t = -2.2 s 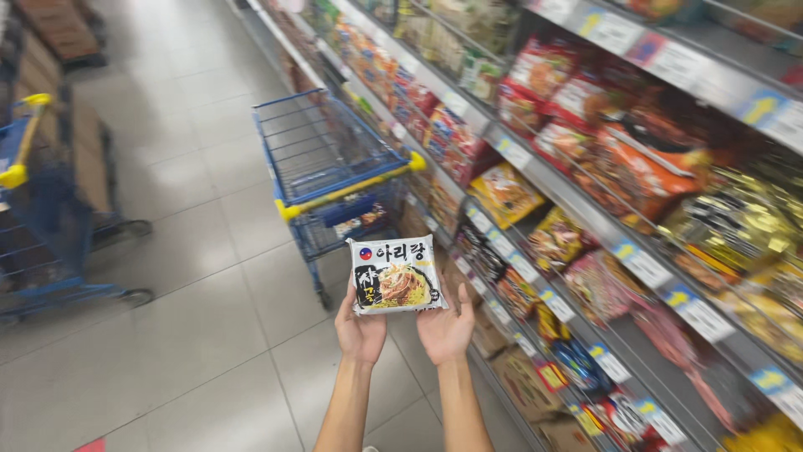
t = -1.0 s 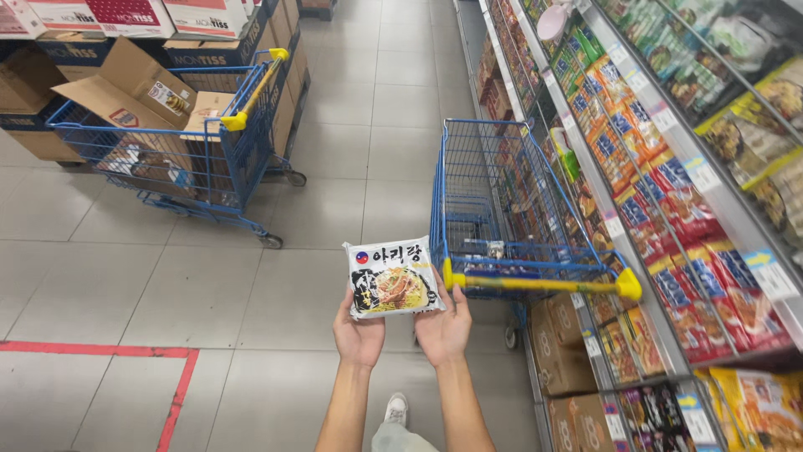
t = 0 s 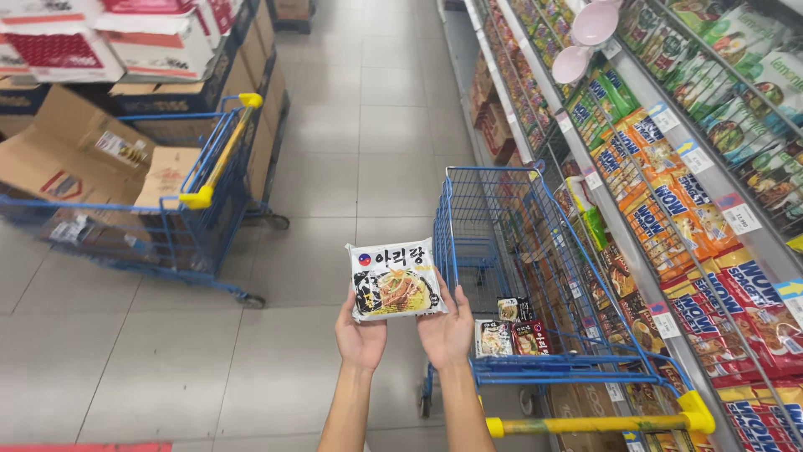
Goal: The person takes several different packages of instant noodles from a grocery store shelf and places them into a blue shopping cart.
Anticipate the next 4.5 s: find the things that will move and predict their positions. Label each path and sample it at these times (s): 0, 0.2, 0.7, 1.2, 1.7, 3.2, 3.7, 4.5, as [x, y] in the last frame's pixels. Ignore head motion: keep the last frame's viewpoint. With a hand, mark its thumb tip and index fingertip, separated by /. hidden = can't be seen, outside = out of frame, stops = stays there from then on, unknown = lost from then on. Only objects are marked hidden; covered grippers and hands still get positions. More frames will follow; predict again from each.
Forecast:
white Arirang noodle packet: [397, 279] [395, 240] [408, 187] [479, 181] [536, 228] [498, 333] [508, 329] [512, 328]
left hand: [353, 289]/[362, 272] [356, 244]/[366, 233] [373, 186]/[382, 180] [448, 172]/[455, 169] [521, 205]/[528, 207] [493, 324]/[496, 319] [497, 324]/[499, 316] [523, 285]/[524, 294]
right hand: [458, 287]/[436, 269] [452, 252]/[434, 236] [456, 206]/[443, 194] [521, 203]/[510, 196] [560, 259]/[557, 255] [507, 340]/[501, 352] [517, 325]/[516, 347] [536, 333]/[530, 338]

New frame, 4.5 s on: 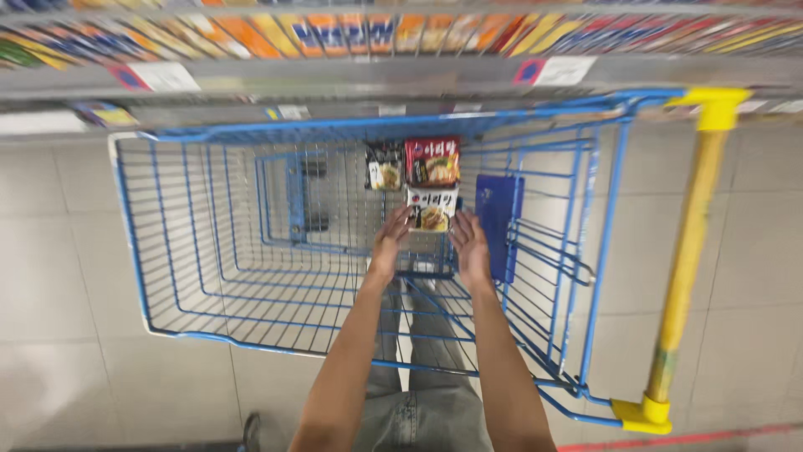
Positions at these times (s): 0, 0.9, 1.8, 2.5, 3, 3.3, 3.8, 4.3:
left hand: [401, 219]/[404, 205] [487, 267]/[570, 226] outside outside outside outside outside outside
right hand: [476, 216]/[467, 208] outside/[742, 288] outside outside outside outside outside outside

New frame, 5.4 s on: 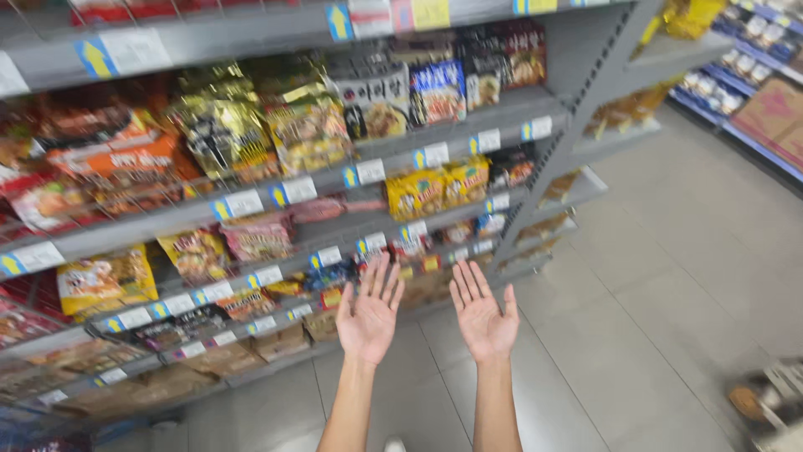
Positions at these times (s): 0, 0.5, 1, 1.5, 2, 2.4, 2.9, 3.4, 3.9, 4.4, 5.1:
white Arirang noodle packet: [374, 104] [374, 104] [374, 104] [374, 104] [377, 117] [389, 110] [408, 127] [398, 162] [317, 216] [194, 358] outside
left hand: [347, 283]/[374, 257] [340, 229]/[359, 203] [368, 155]/[365, 135] [379, 115]/[346, 118] [385, 105]/[347, 103] [391, 118]/[360, 98] [387, 135]/[368, 110] [370, 176]/[355, 165] [282, 251]/[277, 235] [153, 439]/[141, 413] outside
right hand: [511, 284]/[473, 262] [479, 224]/[443, 212] [466, 146]/[437, 140] [425, 116]/[416, 110] [404, 122]/[405, 106] [413, 125]/[419, 97] [441, 134]/[448, 105] [457, 151]/[438, 140] [386, 191]/[362, 188] [259, 298]/[227, 308] outside

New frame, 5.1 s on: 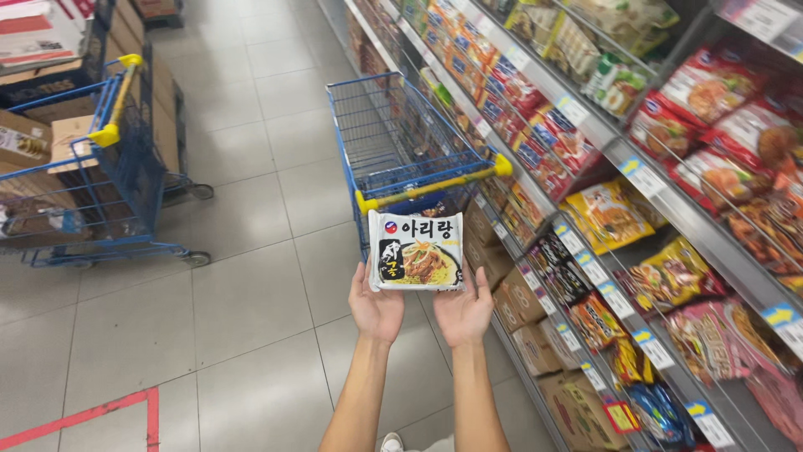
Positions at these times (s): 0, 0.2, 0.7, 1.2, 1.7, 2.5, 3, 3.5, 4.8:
white Arirang noodle packet: [415, 251] [392, 243] [341, 206] [303, 152] [287, 138] [282, 78] [349, 74] [398, 98] [405, 200]
left hand: [363, 263]/[375, 245] [342, 258]/[352, 241] [298, 226]/[305, 211] [265, 174]/[270, 162] [252, 155]/[257, 148] [245, 78]/[258, 79] [316, 70]/[329, 75] [374, 88]/[387, 95] [403, 185]/[399, 188]
right hand: [481, 270]/[461, 251] [453, 254]/[435, 240] [397, 205]/[380, 197] [353, 148]/[338, 145] [333, 133]/[320, 132] [321, 84]/[314, 83] [380, 83]/[377, 84] [420, 108]/[419, 113] [412, 207]/[410, 218]

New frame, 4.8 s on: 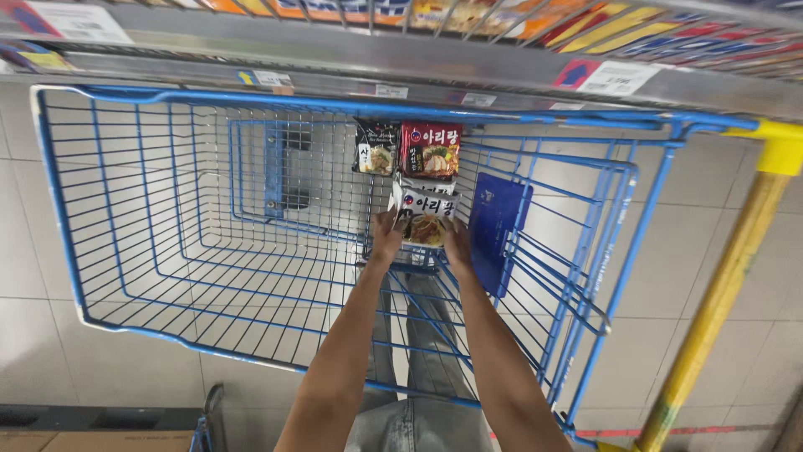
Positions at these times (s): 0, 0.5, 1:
left hand: [393, 210]/[393, 217] [415, 220]/[398, 199] [400, 228]/[391, 205]
right hand: [442, 212]/[445, 212] [441, 210]/[453, 207] [440, 209]/[459, 203]

